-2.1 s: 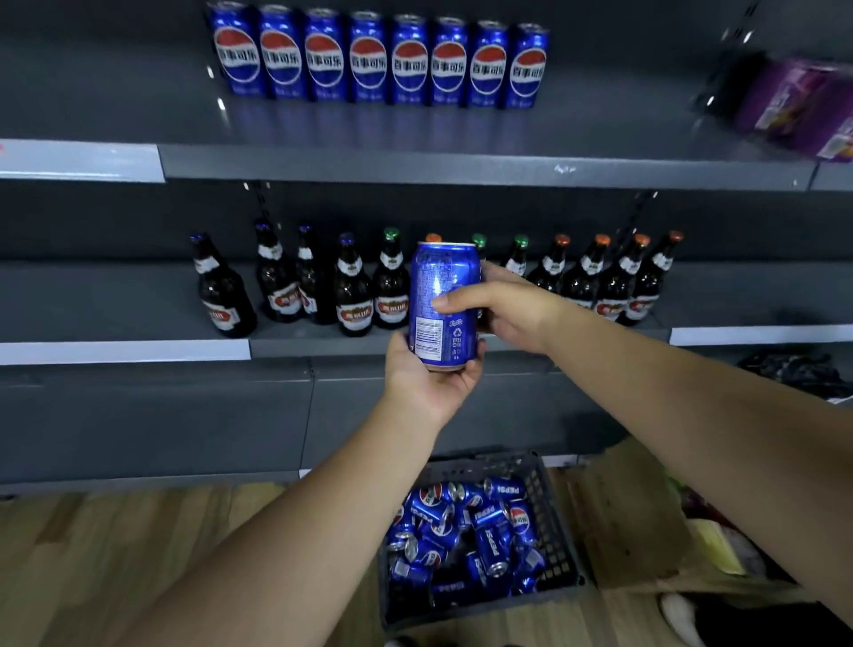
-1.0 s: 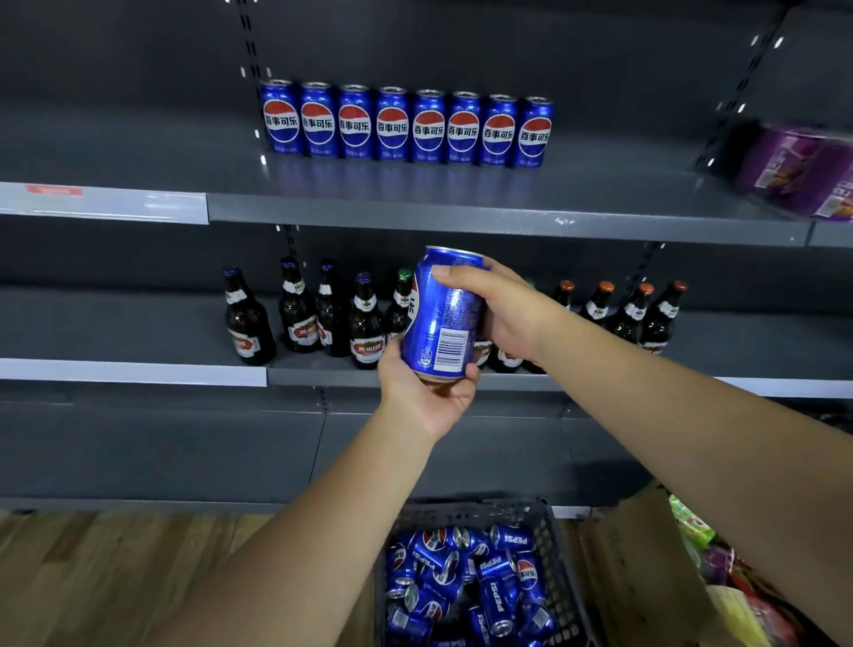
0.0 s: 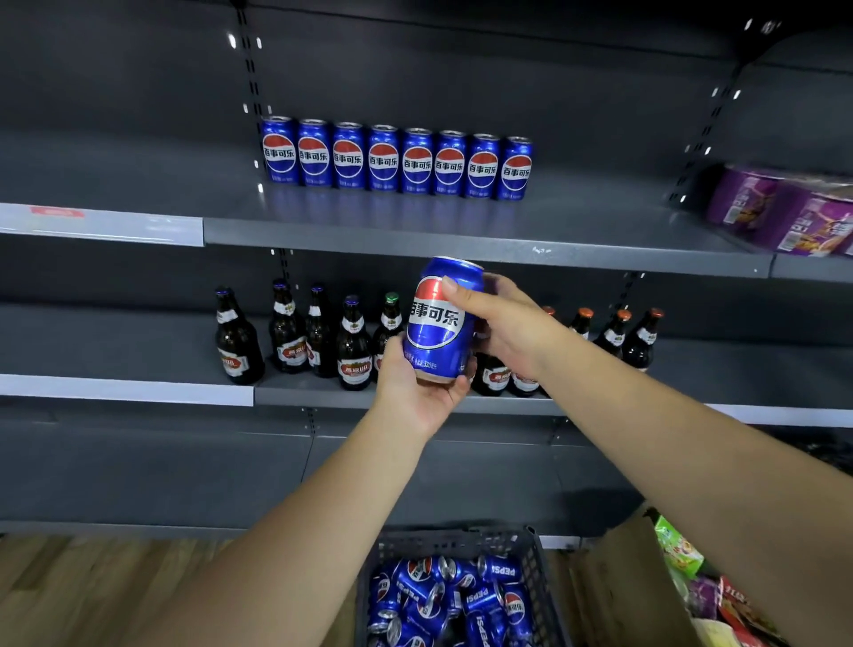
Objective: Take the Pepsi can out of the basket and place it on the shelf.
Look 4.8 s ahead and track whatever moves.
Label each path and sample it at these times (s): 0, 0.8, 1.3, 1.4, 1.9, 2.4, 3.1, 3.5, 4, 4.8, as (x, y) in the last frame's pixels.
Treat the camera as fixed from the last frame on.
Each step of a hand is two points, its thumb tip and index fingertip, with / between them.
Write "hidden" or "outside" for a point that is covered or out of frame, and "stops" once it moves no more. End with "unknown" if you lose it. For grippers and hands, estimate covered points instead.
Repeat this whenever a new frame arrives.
blue Pepsi can: (443, 319) (548, 241) (521, 180) (514, 174) (533, 182) (549, 175) stops
left hand: (421, 327)/(457, 331) (497, 258)/(526, 270) (485, 205)/(494, 202) (482, 201)/(493, 199) (504, 198)/(506, 196) (507, 193)/(517, 192) (508, 197)/(521, 194) (508, 199)/(521, 196) (508, 197)/(516, 201) (524, 222)/(531, 229)
right hand: (435, 289)/(454, 283) (511, 261)/(550, 233) (492, 208)/(528, 181) (488, 202)/(524, 176) (512, 202)/(541, 185) (527, 195)/(555, 177) (537, 193)/(569, 185) (539, 197)/(564, 182) (536, 197)/(568, 182) (545, 224)/(551, 216)

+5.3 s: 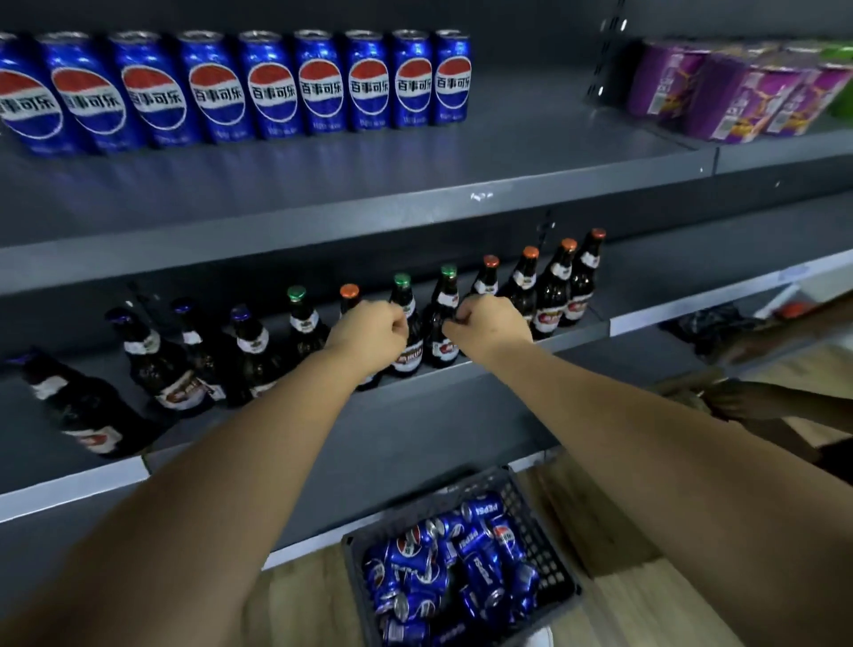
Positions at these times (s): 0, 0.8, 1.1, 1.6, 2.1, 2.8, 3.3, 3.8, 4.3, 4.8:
blue Pepsi can: (482, 578) (482, 578) (482, 578) (482, 578) (482, 578) (481, 573) (479, 588) (476, 606) (462, 558) (464, 481)
left hand: (388, 326)/(402, 335) (403, 444)/(417, 452) (419, 548)/(420, 554) (416, 585)/(421, 584) (416, 629)/(421, 627) outside outside outside outside (421, 544)/(431, 538)
right hand: (447, 323)/(463, 339) (504, 470)/(504, 481) (532, 518)/(531, 533) (508, 551)/(492, 555) (495, 611)/(492, 610) (475, 604)/(501, 577) unknown

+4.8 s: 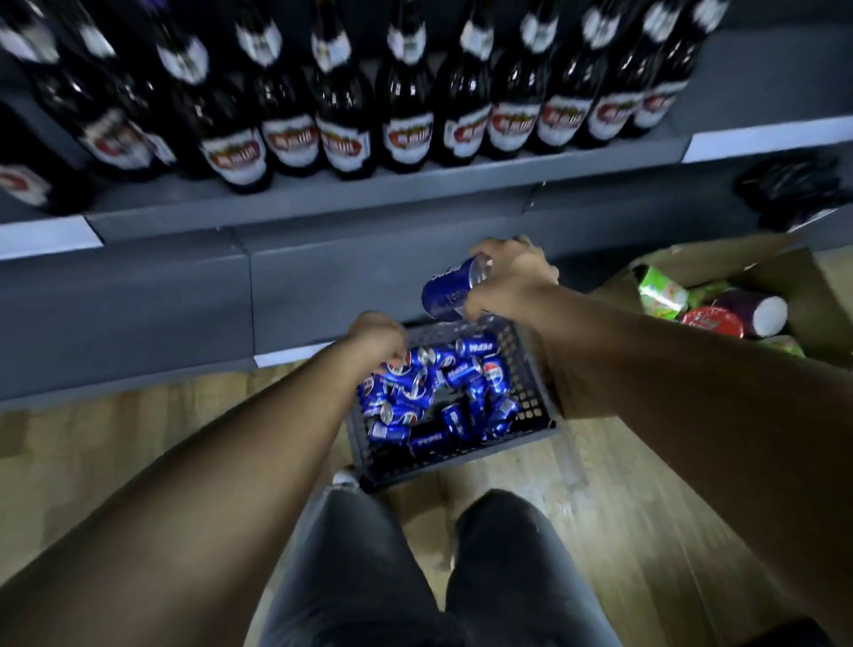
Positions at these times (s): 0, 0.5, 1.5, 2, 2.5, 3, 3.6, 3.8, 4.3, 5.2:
blue Pepsi can: (456, 288) (517, 152) outside (460, 15) outside outside outside outside outside outside
left hand: (397, 348)/(409, 343) (492, 217)/(457, 144) outside (467, 19)/outside outside outside outside outside outside outside
right hand: (468, 312)/(469, 258) (533, 140)/(508, 91) outside (577, 40)/(507, 88) outside outside outside outside outside outside

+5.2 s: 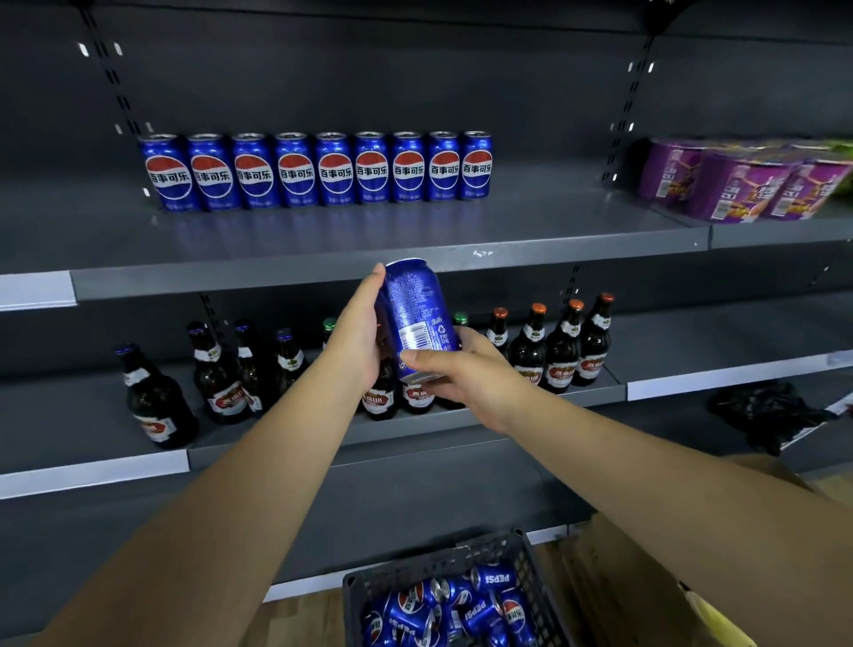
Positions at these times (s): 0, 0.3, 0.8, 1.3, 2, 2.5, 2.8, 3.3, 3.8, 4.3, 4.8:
blue Pepsi can: (417, 321) (408, 328) (411, 320) (411, 311) (390, 322) (375, 339) (350, 341) (379, 273) (501, 175) (535, 193) (529, 180)
left hand: (387, 263)/(410, 284) (404, 263)/(401, 292) (397, 249)/(423, 286) (405, 242)/(422, 266) (390, 260)/(397, 276) (373, 281)/(377, 286) (349, 287)/(363, 287) (331, 213)/(358, 232) (448, 174)/(460, 182) (505, 196)/(506, 199) (496, 200)/(490, 199)
right hand: (399, 361)/(415, 338) (381, 369)/(416, 344) (389, 349)/(410, 337) (381, 345)/(396, 324) (375, 366)/(374, 329) (345, 396)/(367, 343) (322, 396)/(331, 355) (346, 310)/(373, 272) (471, 209)/(498, 176) (515, 223)/(530, 198) (513, 203)/(534, 180)

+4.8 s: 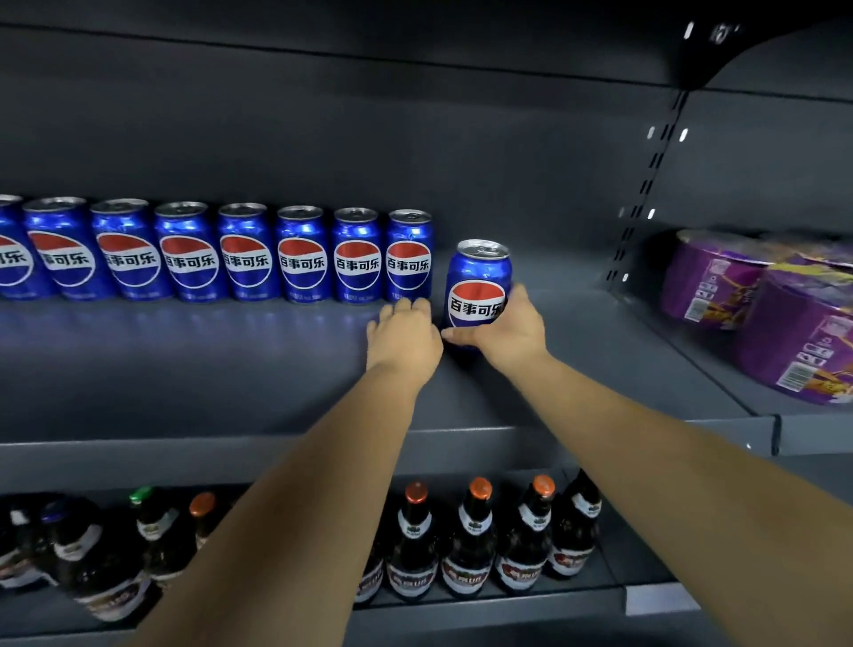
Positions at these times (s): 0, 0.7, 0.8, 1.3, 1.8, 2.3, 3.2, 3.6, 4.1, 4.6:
blue Pepsi can: (477, 292) (458, 258) (458, 258) (459, 257) (462, 262) (462, 262) (462, 262) hidden hidden hidden
left hand: (421, 320)/(419, 313) (421, 316)/(415, 310) (420, 318)/(414, 313) (425, 326)/(417, 307) (429, 321)/(425, 305) (403, 355)/(406, 335) outside outside outside outside
right hand: (442, 332)/(485, 292) (434, 287)/(482, 268) (434, 284)/(496, 263) (442, 293)/(459, 277) (451, 314)/(456, 301) (435, 365)/(443, 336) outside outside outside outside

